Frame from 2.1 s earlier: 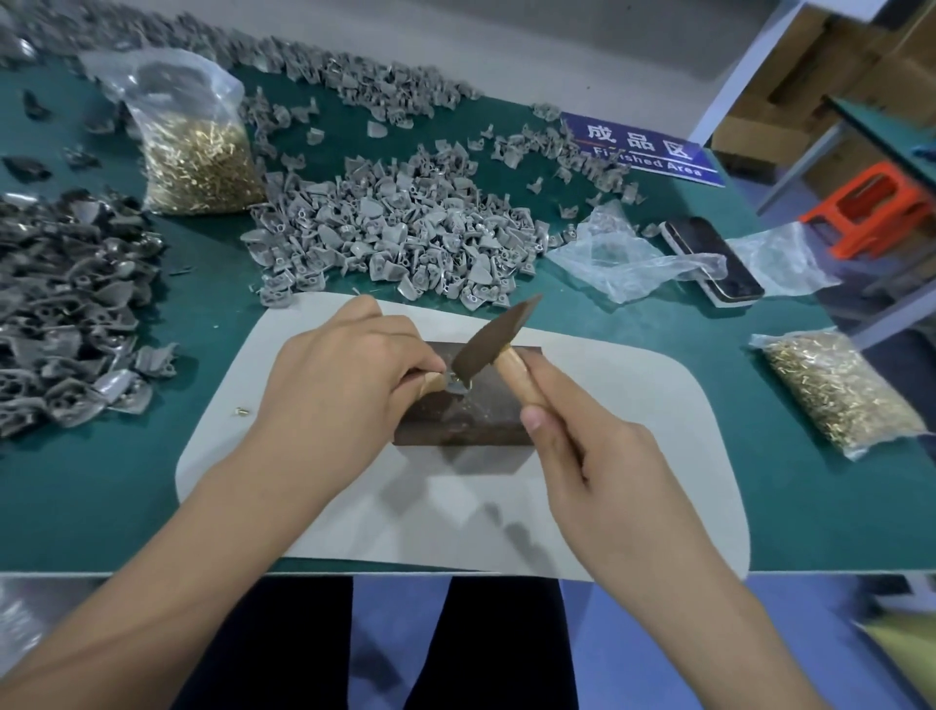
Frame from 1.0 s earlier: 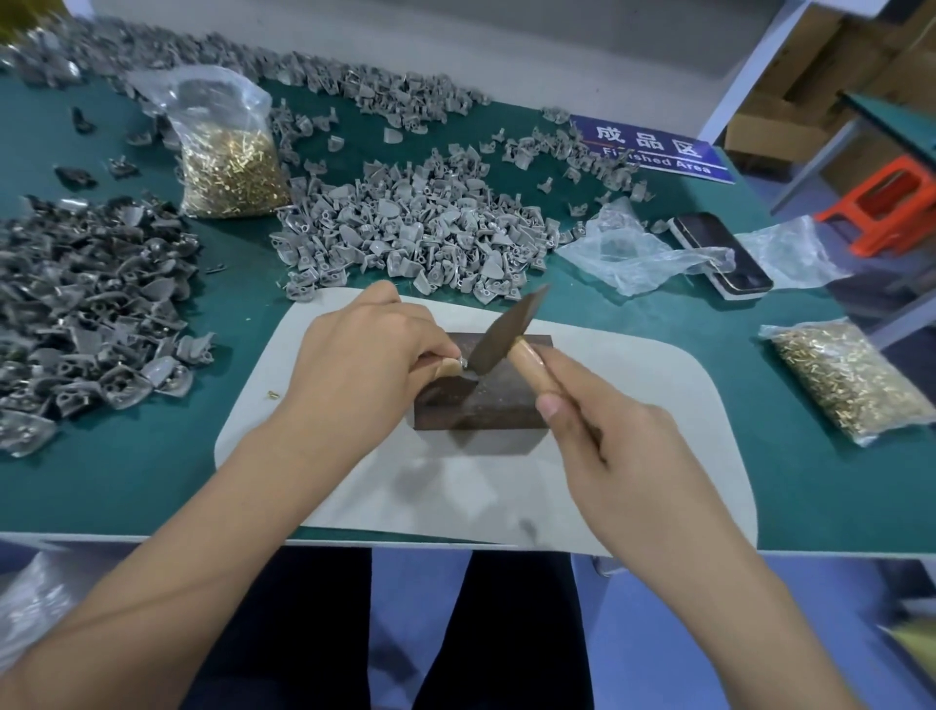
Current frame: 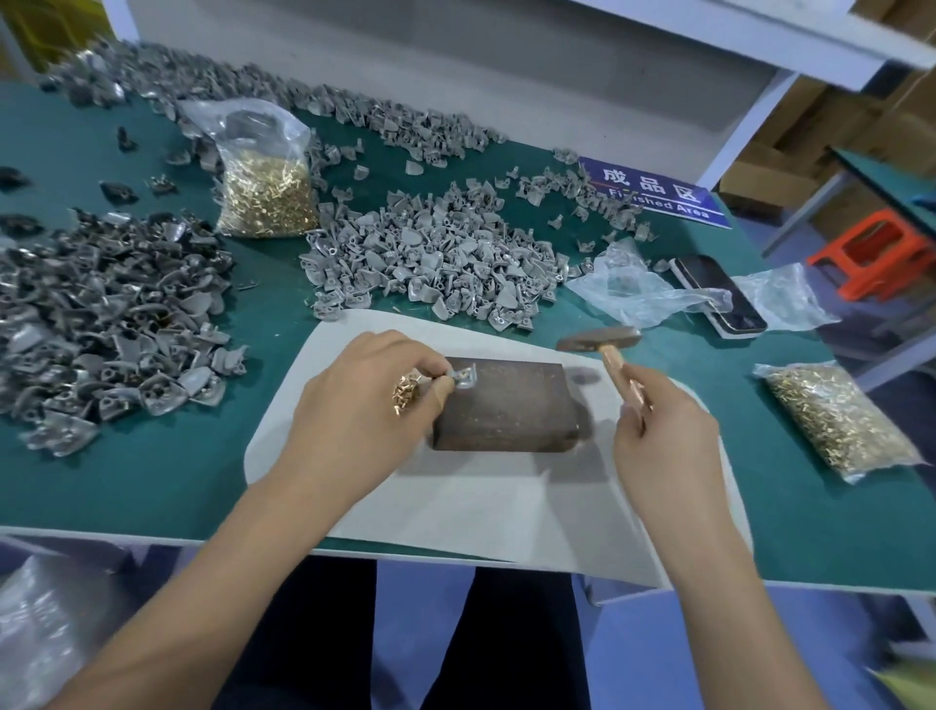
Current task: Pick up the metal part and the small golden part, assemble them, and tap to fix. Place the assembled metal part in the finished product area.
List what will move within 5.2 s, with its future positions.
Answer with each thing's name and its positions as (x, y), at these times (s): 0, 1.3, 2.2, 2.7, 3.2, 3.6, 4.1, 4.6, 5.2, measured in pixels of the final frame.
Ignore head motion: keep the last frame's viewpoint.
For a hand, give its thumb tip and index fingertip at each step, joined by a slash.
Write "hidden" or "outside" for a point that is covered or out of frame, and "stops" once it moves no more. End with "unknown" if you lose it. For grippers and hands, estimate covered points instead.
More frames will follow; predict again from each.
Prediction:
wooden-handled hammer: (619, 372) (602, 356) (602, 356) (602, 356) (602, 356) (602, 356) (602, 356) (602, 356) hidden
small gray metal part: (462, 376) (237, 366) (252, 365) (261, 365) stops
small gray metal part: hidden hidden (425, 261) (478, 269) (472, 280) (469, 277) (474, 271) stops
small golden rivet: hidden hidden (463, 268) (513, 237) (476, 277) (472, 276) (475, 267) (473, 275) (479, 271)
left hand: (444, 379)/(445, 377) (247, 354)/(237, 341) (408, 264)/(425, 253) (467, 274)/(474, 260) (462, 278)/(473, 264) (461, 279)/(472, 263) (466, 269)/(470, 259) (465, 282)/(471, 265) (472, 281)/(476, 268)
right hand: (637, 413)/(624, 363) (316, 387)/(319, 389) (473, 266)/(465, 263) (515, 236)/(513, 260) (486, 286)/(484, 279) (481, 283)/(478, 278) (483, 277)/(480, 276) (477, 286)/(473, 282) (487, 283)/(482, 269)

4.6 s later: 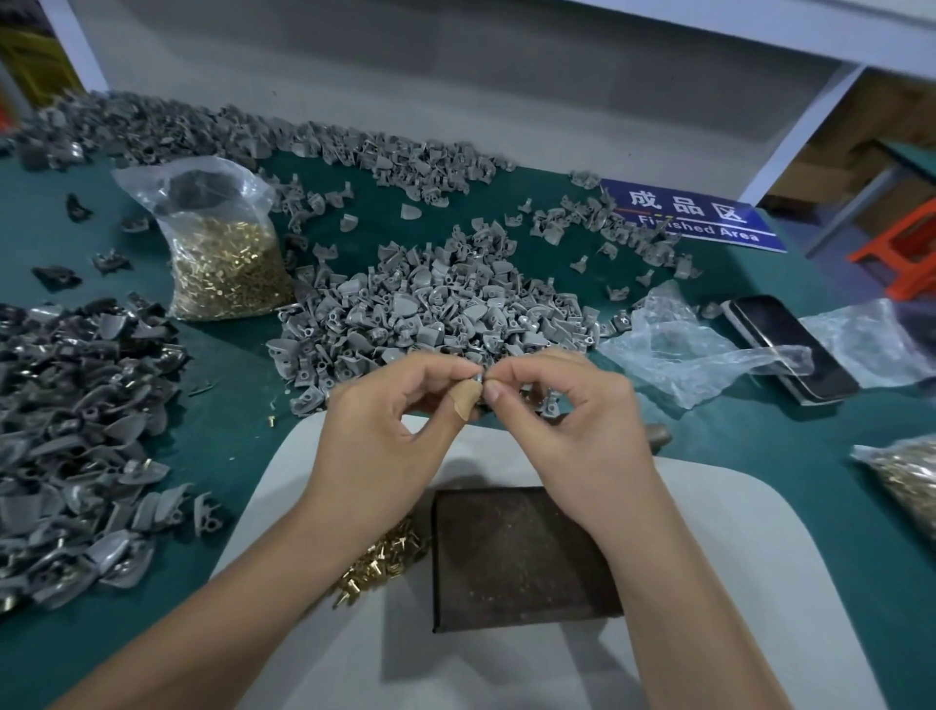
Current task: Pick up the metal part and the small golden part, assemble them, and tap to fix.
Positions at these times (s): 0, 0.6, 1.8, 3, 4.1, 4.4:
wooden-handled hammer: (657, 439) hidden (630, 534) (634, 523) (611, 542) (654, 512)
small gray metal part: (481, 382) (489, 382) (525, 540) stops
small golden rivet: (483, 378) (491, 378) (531, 538) stops
left hand: (472, 388)/(480, 369) (482, 392)/(486, 375) (519, 539)/(511, 526) (512, 531)/(499, 528) stops
right hand: (489, 390)/(484, 387) (502, 392)/(495, 378) (673, 600)/(617, 530) (668, 601)/(620, 524) (654, 612)/(610, 536) (690, 585)/(635, 507)

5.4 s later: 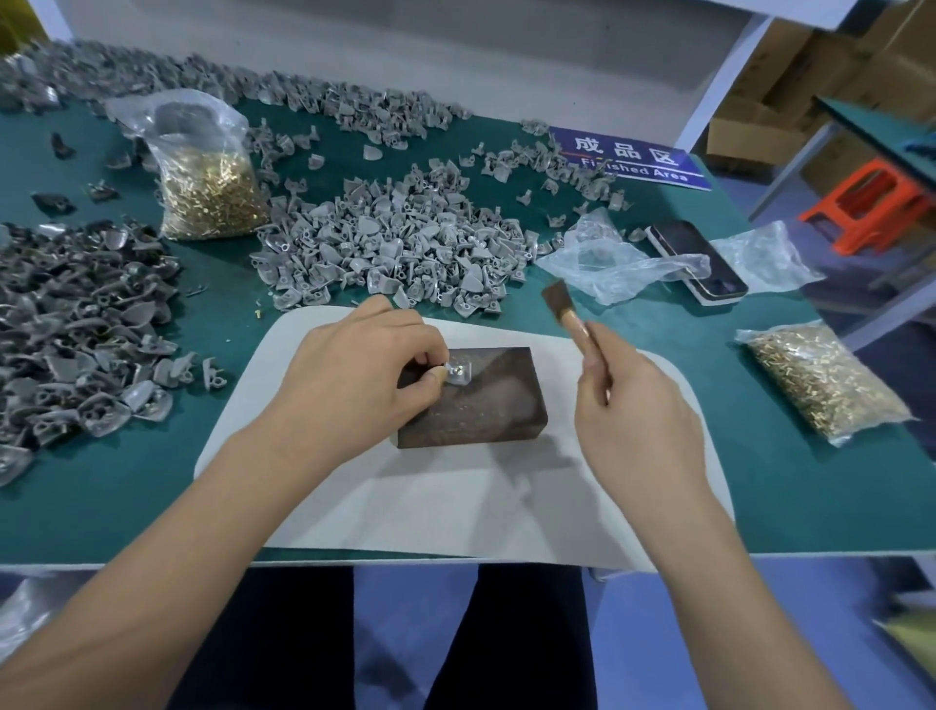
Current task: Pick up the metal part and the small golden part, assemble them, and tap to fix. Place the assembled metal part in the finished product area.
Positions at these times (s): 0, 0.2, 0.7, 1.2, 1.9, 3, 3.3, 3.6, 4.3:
wooden-handled hammer: (576, 331) (587, 371) (573, 370) stops
small gray metal part: (456, 372) (455, 368) (248, 342) (194, 344) hidden (217, 349) stops
small gray metal part: hidden hidden hidden hidden (280, 284) (457, 385) (450, 385) (455, 388) (456, 391)
small golden rivet: hidden hidden hidden hidden (433, 309) (460, 382) (454, 379) (457, 384) (459, 385)
left hand: (443, 367)/(438, 367) (435, 365)/(431, 366) (227, 363)/(223, 360) (183, 350)/(177, 343) (284, 283)/(280, 278) (444, 390)/(451, 380) (445, 384)/(447, 380) (450, 387)/(447, 386) (451, 387)/(447, 388)
right hand: (592, 359)/(577, 329) (605, 404)/(581, 353) (349, 366)/(347, 361) (284, 389)/(290, 396) (443, 319)/(428, 297) (472, 377)/(467, 391) (469, 383)/(459, 383) (470, 388)/(457, 392) (468, 389)/(463, 393)

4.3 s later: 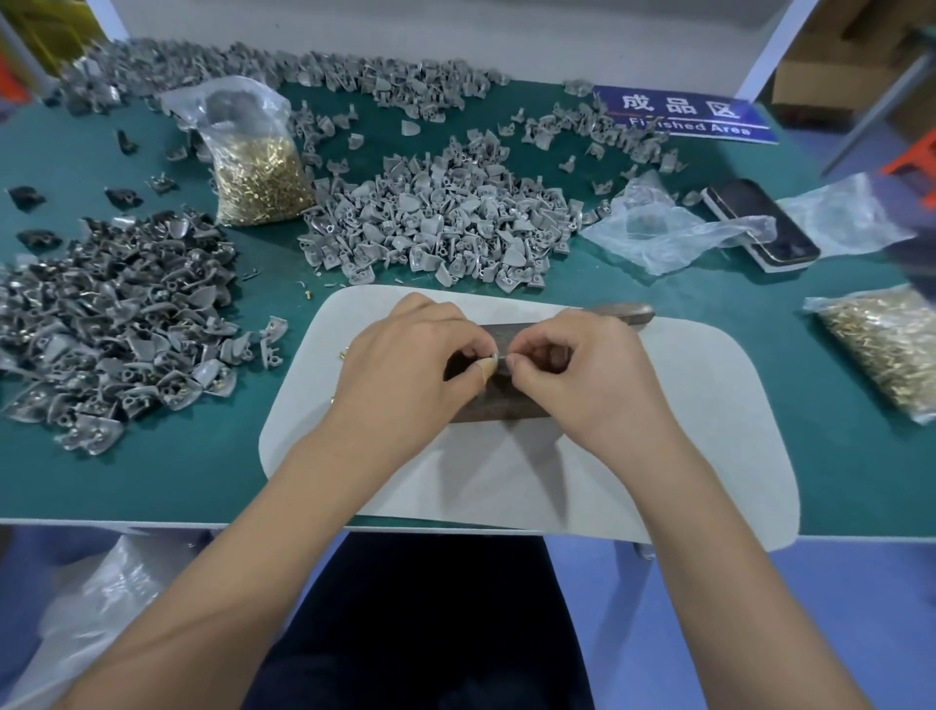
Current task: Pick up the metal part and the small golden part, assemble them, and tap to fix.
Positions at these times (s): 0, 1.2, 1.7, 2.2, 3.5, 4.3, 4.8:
wooden-handled hammer: (629, 322) (629, 350) (594, 346) (587, 325) (611, 323) (633, 354) (639, 369)
small gray metal part: (500, 365) (508, 364) (508, 361) (508, 362) (508, 365) (509, 363) (301, 331)
left hand: (495, 361)/(492, 362) (493, 359)/(489, 361) (494, 357)/(485, 359) (493, 355)/(486, 354) (490, 358)/(489, 354) (498, 353)/(491, 356) (289, 352)/(279, 349)
right hand: (512, 362)/(508, 366) (629, 381)/(638, 380) (627, 377)/(590, 345) (605, 363)/(581, 324) (627, 366)/(605, 327) (633, 357)/(627, 340) (412, 361)/(405, 348)

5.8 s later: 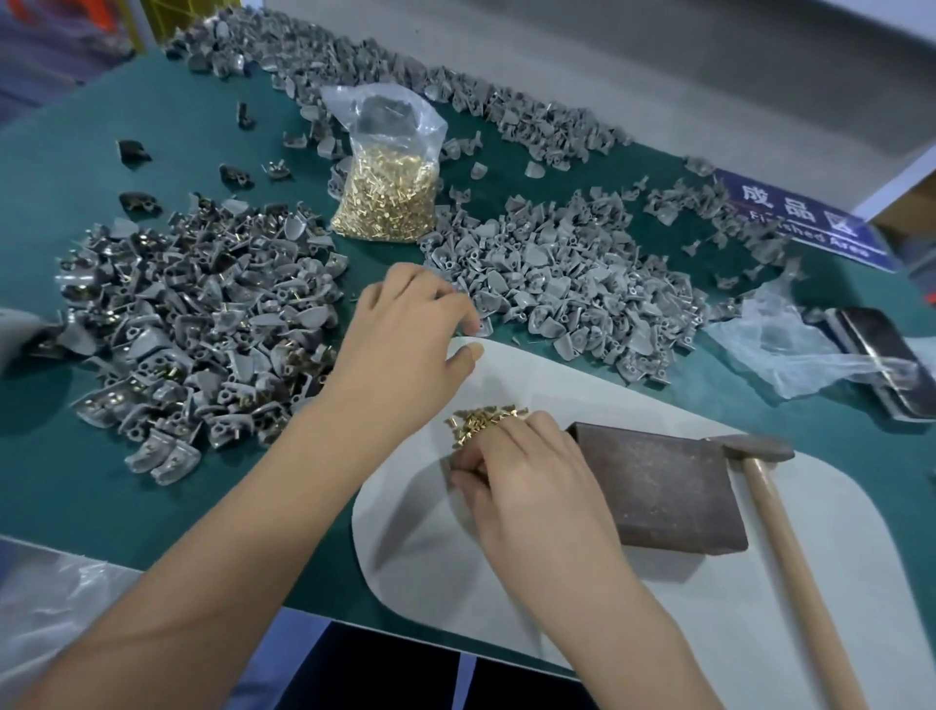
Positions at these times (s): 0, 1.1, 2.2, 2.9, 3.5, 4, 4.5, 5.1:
small gray metal part: (480, 331) (518, 320) (637, 477) stops
left hand: (475, 343)/(470, 321) (507, 325)/(517, 311) (629, 479)/(626, 470) (624, 475)/(631, 471) (625, 469)/(632, 464) (632, 461)/(630, 449) stops
right hand: (460, 472)/(467, 471) (561, 377)/(551, 368) (653, 471)/(646, 472) (652, 467)/(641, 468) (656, 469)/(638, 468) (652, 473)/(639, 461) (657, 477)/(655, 482) (648, 472)/(649, 478)

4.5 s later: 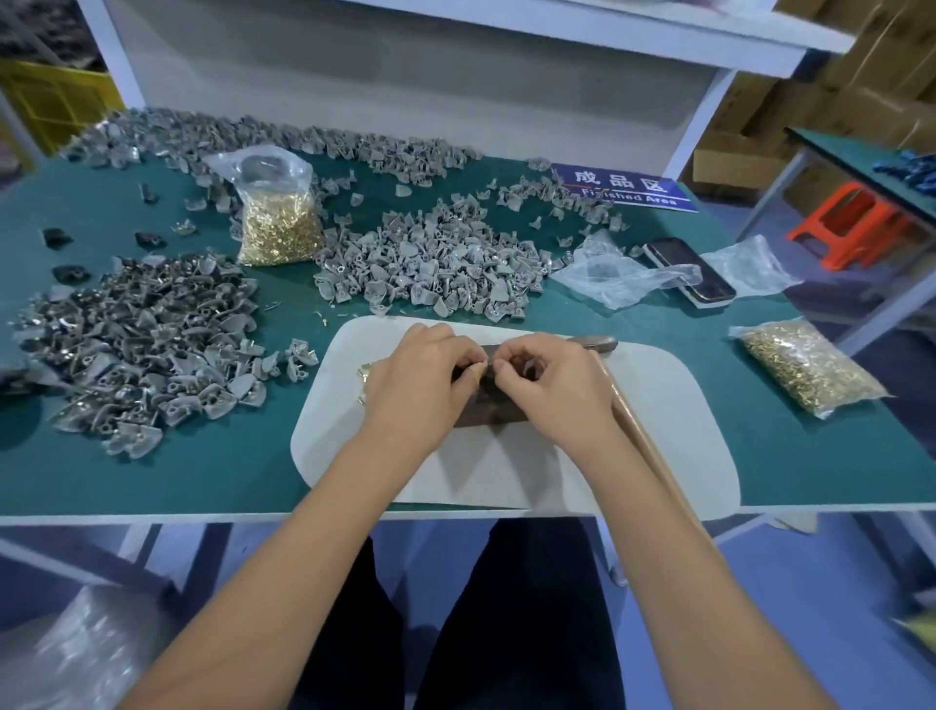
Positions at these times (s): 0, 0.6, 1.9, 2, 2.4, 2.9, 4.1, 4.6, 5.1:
wooden-handled hammer: (613, 391) (613, 391) (544, 352) (563, 327) (539, 357) (590, 297) (565, 323) (543, 355) (542, 357)
right hand: (501, 366)/(500, 369) (495, 364)/(496, 368) (565, 359)/(549, 397) (589, 345)/(561, 378) (559, 368)/(550, 410) (606, 310)/(585, 334) (574, 345)/(559, 357) (554, 365)/(559, 396) (555, 364)/(558, 391)

